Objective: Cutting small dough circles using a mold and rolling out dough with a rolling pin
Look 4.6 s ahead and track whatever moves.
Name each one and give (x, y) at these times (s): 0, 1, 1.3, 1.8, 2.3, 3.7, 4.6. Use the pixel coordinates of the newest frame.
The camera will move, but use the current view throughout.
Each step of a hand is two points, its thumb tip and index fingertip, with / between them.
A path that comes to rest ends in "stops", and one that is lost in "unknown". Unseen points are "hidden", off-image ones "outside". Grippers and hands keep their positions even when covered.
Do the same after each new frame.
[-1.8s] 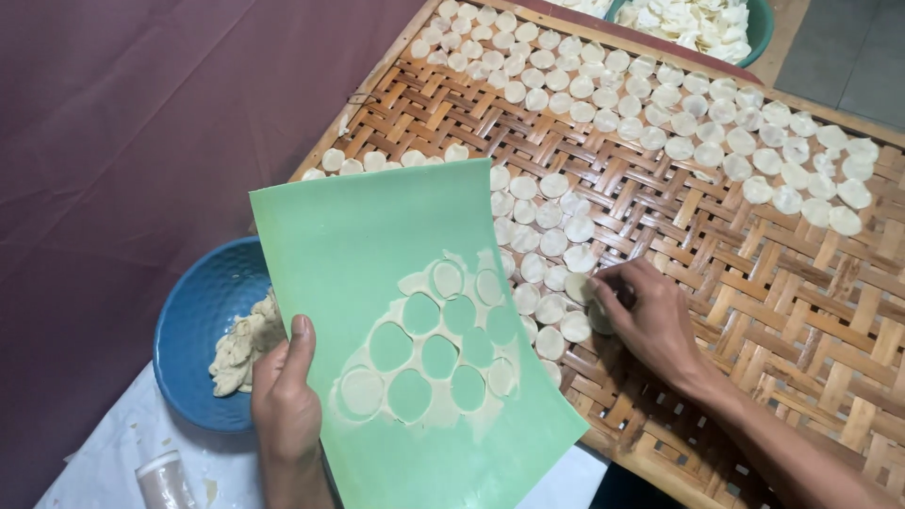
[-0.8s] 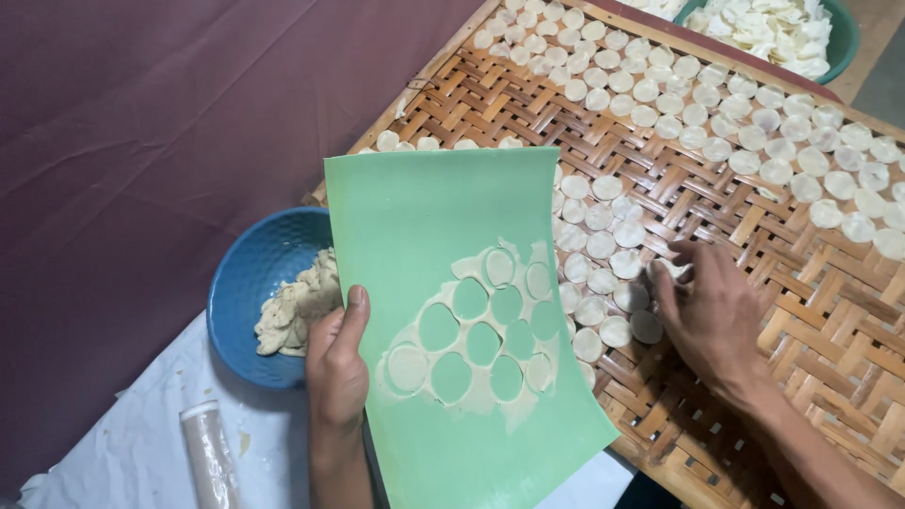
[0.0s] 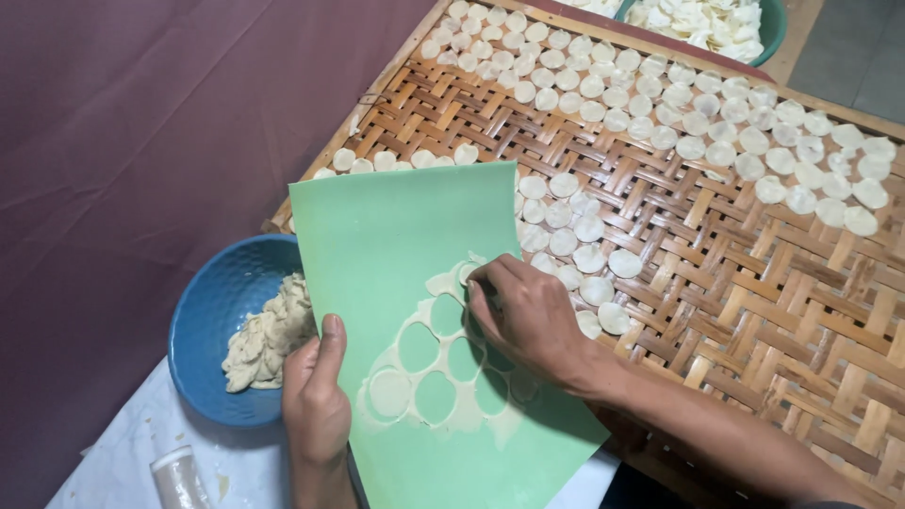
green plastic mat: (431, 328) (432, 333) (436, 337) (436, 339) (408, 331) (427, 329) (438, 342)
small dough circle: (470, 276) (613, 245) (615, 240) (611, 241) (600, 249) stops
small dough circle: hidden (511, 297) (512, 295) (508, 296) (487, 276) (580, 232) (608, 214)
small dough circle: (389, 394) (383, 397) (384, 396) (382, 398) (354, 394) (374, 388) (376, 390)
small dough circle: (525, 385) (522, 389) (522, 386) (517, 387) (504, 370) (515, 375) hidden
left hand: (327, 326)/(367, 352) (321, 328)/(363, 333) (327, 324)/(357, 367) (327, 324)/(347, 373) (286, 326)/(336, 338) (312, 324)/(350, 319) (320, 319)/(344, 362)
right hand: (476, 288)/(478, 284) (627, 244)/(634, 242) (630, 236)/(633, 233) (631, 237)/(632, 228) (530, 288)/(517, 274) (591, 232)/(600, 241) (496, 334)/(486, 321)

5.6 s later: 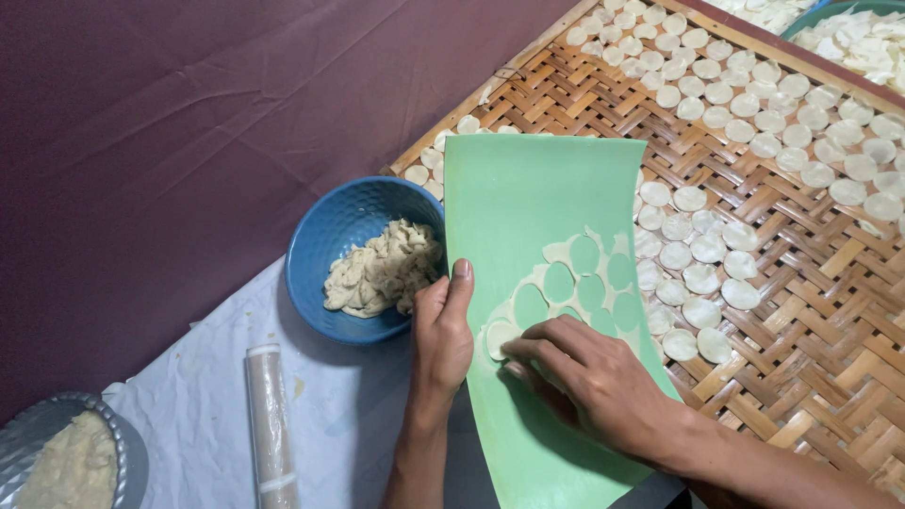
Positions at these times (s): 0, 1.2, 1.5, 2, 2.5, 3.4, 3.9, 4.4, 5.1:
green plastic mat: (552, 311) (545, 302) (544, 304) (519, 293) (512, 281) (521, 291) stops
leftover dough scraps: (563, 297) (553, 308) (554, 308) (532, 300) stops
small dough circle: (501, 339) (727, 197) (729, 200) (736, 195) stops
small dough circle: hidden (623, 355) (621, 354) (611, 345) (601, 329) (708, 318) (744, 314) (752, 317) hidden
left hand: (460, 265)/(453, 318) (444, 261)/(476, 286) (444, 262)/(474, 289) (404, 260)/(441, 267) (413, 259)/(447, 289) (421, 260)/(451, 270) (418, 261)/(446, 264) (419, 261)/(446, 260) (411, 258)/(445, 274)
right hand: (521, 371)/(510, 349) (751, 198)/(754, 197) (747, 201)/(755, 195) (646, 294)/(636, 289) (608, 353)/(609, 342) (724, 320)/(717, 325) (766, 316)/(771, 318) (779, 314)/(794, 305) (708, 315)/(715, 291)

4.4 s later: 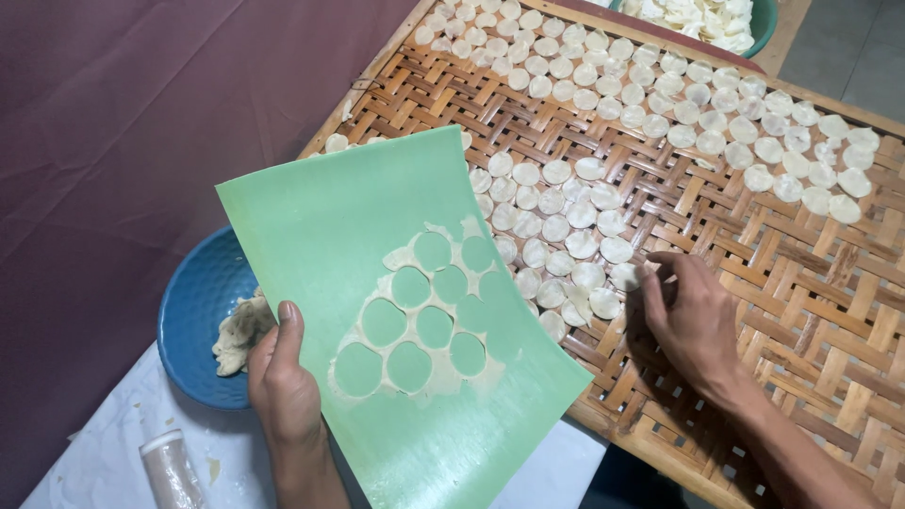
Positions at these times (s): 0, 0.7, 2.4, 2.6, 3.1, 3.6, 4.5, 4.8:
green plastic mat: (400, 311) (394, 314) (395, 437) (373, 453) (327, 475) (285, 491) outside (270, 501)
small white round mold: hidden hidden (287, 383) (322, 327) (330, 330) (327, 352) (285, 371) (299, 361)
leftover dough scraps: (421, 315) (412, 314) (386, 454) (362, 470) (306, 487) (269, 499) outside (257, 508)
left hand: (281, 313)/(321, 300) (271, 312)/(320, 316) outside outside outside outside outside outside
right hand: (643, 270)/(655, 258) (587, 286)/(588, 262) (276, 401)/(265, 369) (327, 337)/(304, 298) (328, 345)/(322, 305) (337, 371)/(318, 331) (281, 386)/(281, 346) (301, 375)/(296, 340)

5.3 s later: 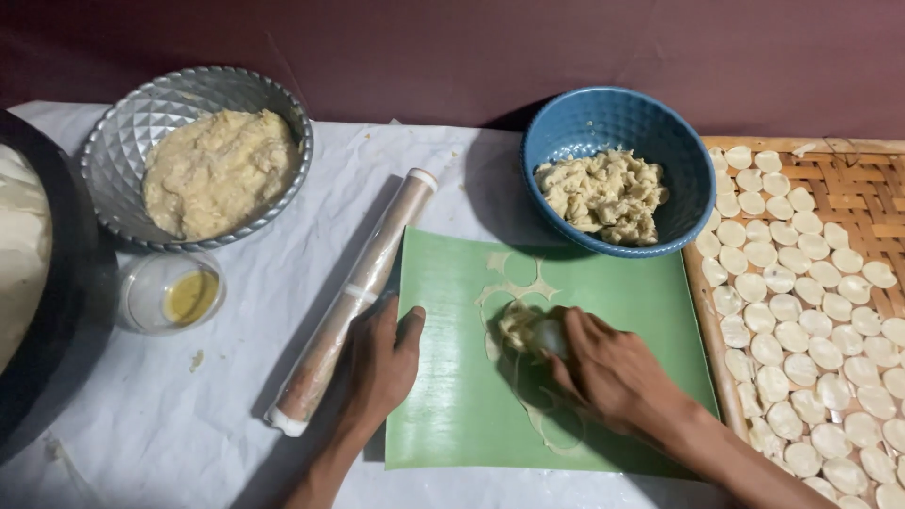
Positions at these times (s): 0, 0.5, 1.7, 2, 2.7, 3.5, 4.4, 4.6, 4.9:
small white round mold: (549, 336) (524, 388) (544, 314) (542, 280) (590, 303) (658, 464) (668, 267) (660, 259) (660, 259)
leftover dough scraps: (518, 328) (519, 327) (508, 316) (513, 317) (518, 342) (518, 342) (518, 342) (518, 342) (515, 361)
left hand: (416, 314)/(412, 330) (424, 313)/(421, 323) (446, 330)/(439, 332) (446, 333)/(443, 331) (447, 333)/(440, 338) (447, 339)/(426, 342) (456, 338)/(437, 302) (445, 338)/(428, 304) (444, 352)/(437, 312)
right hand: (551, 356)/(559, 324) (521, 407)/(539, 369) (539, 331)/(555, 316) (537, 292)/(562, 276) (597, 317)/(592, 289) (651, 488)/(648, 434) (658, 273)/(727, 230) (587, 338)/(612, 302) (537, 373)/(531, 357)

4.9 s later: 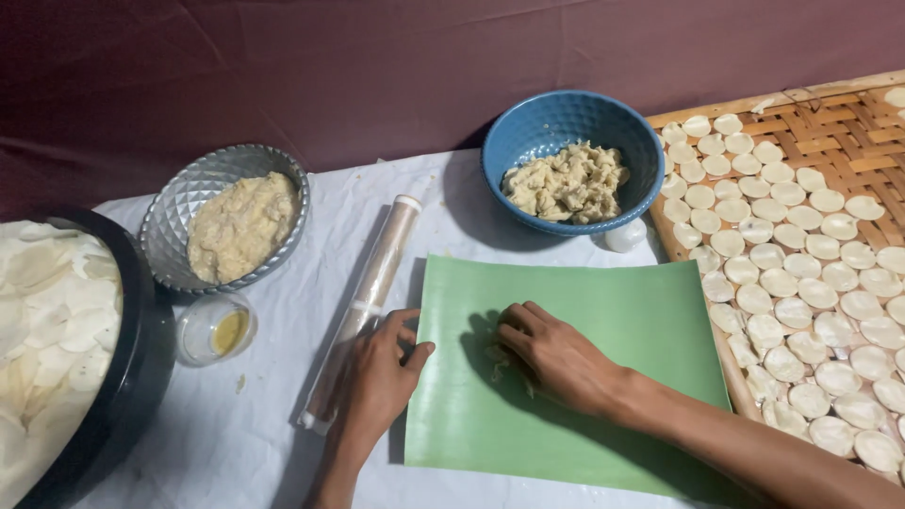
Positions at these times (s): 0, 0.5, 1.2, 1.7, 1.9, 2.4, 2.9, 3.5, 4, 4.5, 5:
plastic-wrapped rolling pin: (363, 311) (363, 307) (469, 326) (505, 349) (507, 350) (509, 347) (516, 363) (516, 366) (517, 405) (522, 415) (514, 384)
leftover dough scraps: (506, 356) (519, 373) (535, 346) stops
left hand: (425, 352)/(416, 319) (376, 323)/(361, 298) (400, 395)/(395, 357) (493, 352)/(459, 340) (481, 337)/(481, 294) (485, 326)/(475, 282) (495, 362)/(477, 311) (488, 362)/(477, 316) (499, 382)/(480, 331) (505, 400)/(489, 351) (496, 362)/(479, 313)
right hand: (508, 356)/(501, 343) (535, 387)/(520, 363) (670, 308)/(696, 256) (568, 323)/(584, 317) (574, 351)/(596, 344) (573, 326)/(573, 273) (576, 356)/(579, 297) (579, 331)/(579, 290) (583, 399)/(598, 336) (574, 393)/(588, 326) (556, 381)/(576, 305)

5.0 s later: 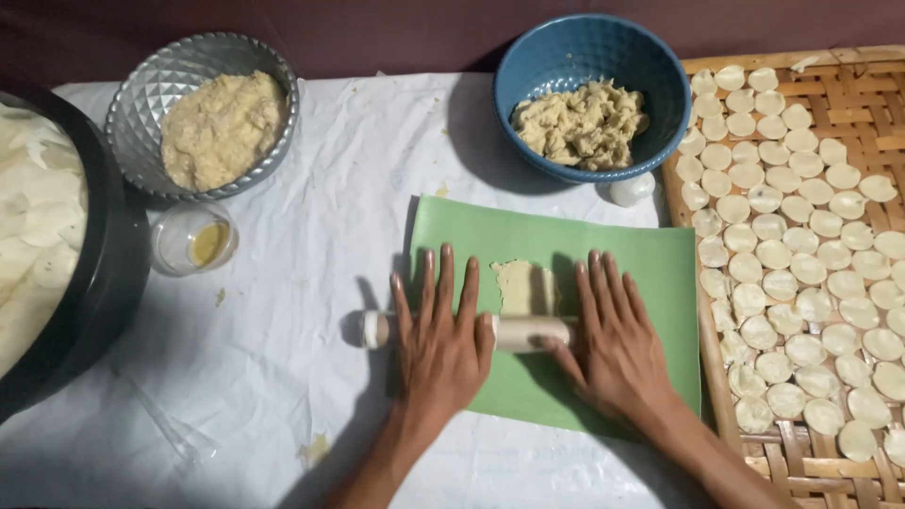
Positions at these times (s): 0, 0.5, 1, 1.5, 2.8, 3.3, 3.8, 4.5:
plastic-wrapped rolling pin: (501, 334) (496, 304) (497, 304) (499, 300) (503, 301) (518, 296) (515, 288) (525, 291)
left hand: (485, 313)/(473, 260) (499, 264)/(456, 214) (496, 272)/(457, 221) (503, 267)/(460, 211) (511, 259)/(477, 207) (521, 261)/(488, 211) (512, 258)/(485, 195) (524, 251)/(479, 195)
right hand: (545, 338)/(579, 262) (537, 270)/(567, 225) (542, 274)/(565, 242) (548, 273)/(569, 244) (555, 280)/(587, 235) (565, 273)/(593, 215) (568, 260)/(595, 197) (576, 251)/(612, 210)

